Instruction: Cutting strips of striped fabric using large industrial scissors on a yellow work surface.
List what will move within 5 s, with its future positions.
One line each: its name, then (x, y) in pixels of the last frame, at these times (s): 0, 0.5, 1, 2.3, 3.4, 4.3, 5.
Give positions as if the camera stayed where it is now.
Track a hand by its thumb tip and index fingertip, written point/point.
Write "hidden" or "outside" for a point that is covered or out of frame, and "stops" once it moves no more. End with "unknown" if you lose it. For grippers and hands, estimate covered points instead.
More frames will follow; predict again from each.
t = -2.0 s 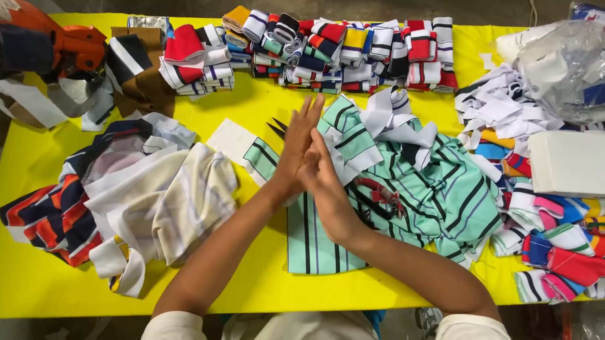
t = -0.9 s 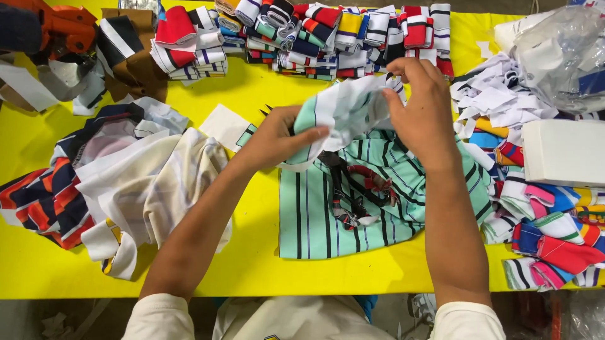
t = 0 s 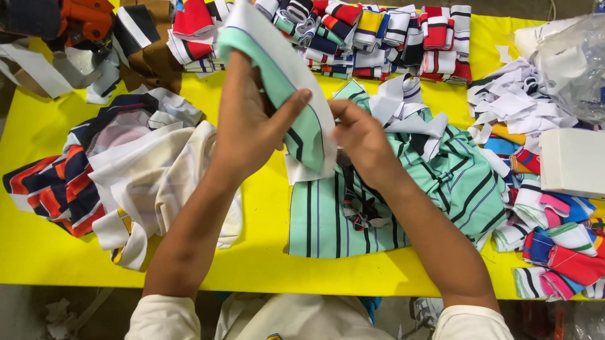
large black scissors with cloth-wrapped handles: (350, 179) (350, 179) (350, 179) (350, 179) (353, 157) (358, 139) (344, 153)
mint striped fabric strip with white edge: (288, 94) (325, 98) (333, 117) (238, 115) (260, 145) (260, 138) (260, 150)
left hand: (308, 94)/(272, 51) (306, 85)/(344, 136) (329, 113)/(355, 120) (343, 153)/(344, 98) (287, 96)/(290, 62) (289, 87)/(280, 39) (307, 81)/(265, 25)
right hand: (332, 129)/(316, 109) (376, 112)/(368, 93) (403, 80)/(341, 95) (387, 130)/(392, 136) (371, 182)/(367, 170) (400, 193)/(367, 180) (377, 204)/(350, 193)

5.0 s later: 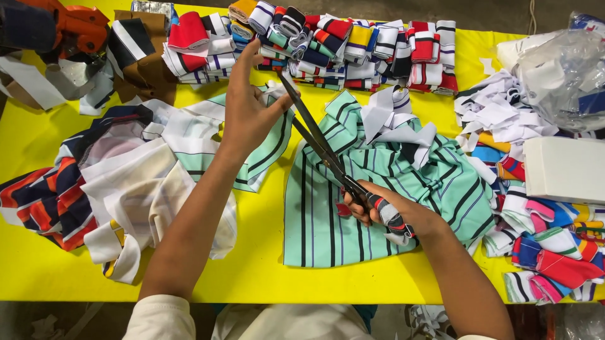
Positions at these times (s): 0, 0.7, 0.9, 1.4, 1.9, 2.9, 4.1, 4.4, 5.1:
large black scissors with cloth-wrapped handles: (335, 166) (330, 170) (326, 169) (320, 170) (341, 164) (332, 165) stops
left hand: (298, 96)/(257, 42) (264, 68)/(273, 93) (254, 67)/(267, 87) (294, 88)/(262, 57) (289, 93)/(285, 88) (303, 108)/(295, 103) (304, 106)/(302, 109) stops
right hand: (368, 214)/(342, 203) (365, 226)/(344, 212) (363, 228)/(343, 214) (356, 231)/(337, 216) (375, 212)/(340, 201) (343, 232)/(336, 214) (355, 231)/(332, 209) (355, 230)/(335, 210) (340, 230)/(335, 212)

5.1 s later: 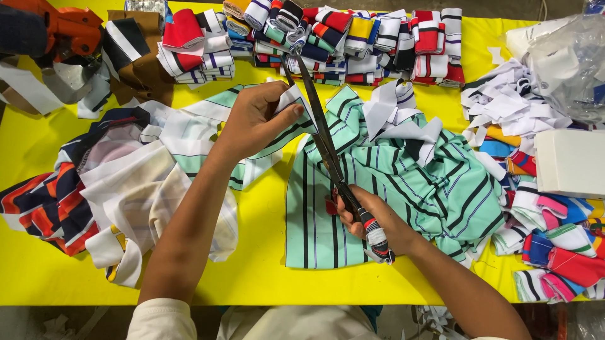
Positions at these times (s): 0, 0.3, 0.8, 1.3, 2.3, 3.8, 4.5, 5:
mint striped fabric strip with white edge: (246, 166) (246, 167) (245, 167) (245, 167) (246, 166) (245, 168) (243, 169) (234, 163)
left hand: (300, 108)/(299, 109) (300, 107)/(298, 108) (299, 107)/(299, 107) (298, 107)/(299, 104) (298, 105)/(297, 105) (295, 108)/(292, 108) (288, 113)/(292, 109) (263, 108)/(264, 113)
right hand: (342, 232)/(337, 213) (339, 226)/(337, 211) (340, 218)/(339, 213) (342, 217)/(339, 213) (341, 216)/(342, 215) (341, 212)/(347, 216) (341, 220)/(344, 217) (368, 219)/(368, 223)

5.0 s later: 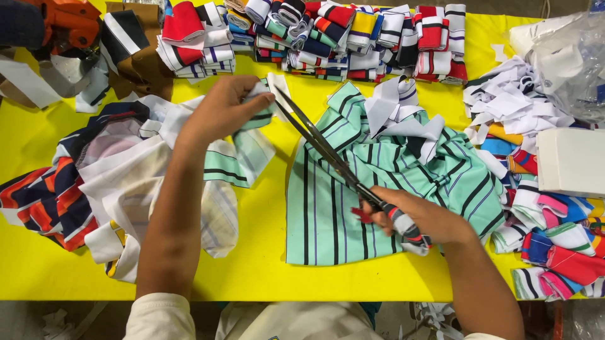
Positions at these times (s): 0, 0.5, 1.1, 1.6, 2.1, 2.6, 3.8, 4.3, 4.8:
large black scissors with cloth-wrapped handles: (344, 172) (349, 177) (341, 187) stops
mint striped fabric strip with white edge: (236, 159) (228, 160) (201, 157) (216, 160) (224, 159) (220, 159) (213, 156) stops
small white fabric scrap: hidden hidden (320, 182) (348, 164) (362, 163) (346, 174) (315, 208) (411, 142) outside
left hand: (266, 103)/(267, 108) (274, 113)/(285, 115) (312, 172)/(318, 154) (335, 142)/(336, 165) (344, 123)/(341, 125) (324, 124)/(322, 124) (325, 120)/(319, 121) (323, 116)/(317, 118) (325, 117)/(316, 117)
right hand: (371, 215)/(370, 220) (390, 210)/(388, 179) (320, 159)/(315, 160) (355, 132)/(348, 136) (352, 133)/(345, 137) (329, 147)/(324, 151) (302, 187)/(296, 190) (430, 120)/(425, 115) outside

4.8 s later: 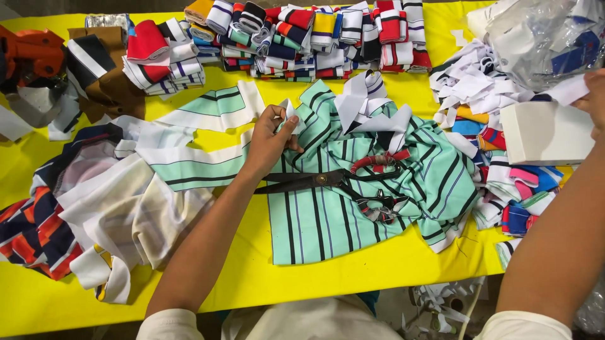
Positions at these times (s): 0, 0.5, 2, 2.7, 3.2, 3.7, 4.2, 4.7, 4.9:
mint striped fabric strip with white edge: (189, 167) (183, 168) (338, 108) (355, 87) (343, 118) (285, 110) (320, 159) (317, 148) (318, 147)
small white fabric scrap: (569, 91) hidden (561, 115) stops
left hand: (298, 117)/(290, 118) (283, 108)/(289, 115) (209, 160)/(208, 156) (167, 141)/(158, 122) (169, 86)/(175, 87) (291, 129)/(257, 35) (284, 139)/(275, 87) (288, 141)/(267, 68) (283, 137)/(256, 62)
right hand: (589, 71)/(588, 73) (552, 64)/(572, 68) (473, 75)/(495, 52) outside (590, 42)/(575, 48) (306, 173)/(297, 147) (310, 147)/(296, 142) (313, 128)/(307, 139) (312, 120)/(315, 135)

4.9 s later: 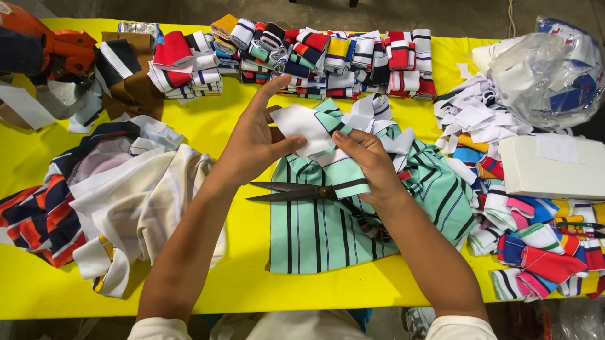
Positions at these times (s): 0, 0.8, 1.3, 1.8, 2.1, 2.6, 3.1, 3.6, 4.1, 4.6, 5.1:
large black scissors with cloth-wrapped handles: (324, 192) (324, 192) (324, 192) (321, 191) (323, 189) (328, 193) (330, 194) (338, 179) (315, 197) (301, 176) (302, 170)
mint striped fabric strip with white edge: (336, 156) (325, 156) (338, 153) (347, 152) (348, 152) (351, 154) (350, 153) (355, 148) (344, 151) stops
left hand: (306, 144)/(288, 77) (312, 126)/(313, 129) (277, 116)/(274, 112) (262, 114)/(268, 118) (265, 122)/(269, 119) (264, 124)/(268, 120) (259, 118)/(261, 114) (263, 111)/(255, 91) (263, 95)/(237, 61) (278, 111)/(234, 50) (271, 101)/(265, 94)
right hand: (332, 131)/(334, 145) (319, 139)/(315, 150) (380, 141)/(379, 122) (374, 231)/(364, 204) (382, 227)/(367, 196) (378, 215)/(364, 191) (380, 214)/(369, 199) (373, 217)/(340, 221) (347, 257)/(324, 234) (320, 223)/(307, 219) (311, 206)/(304, 208)

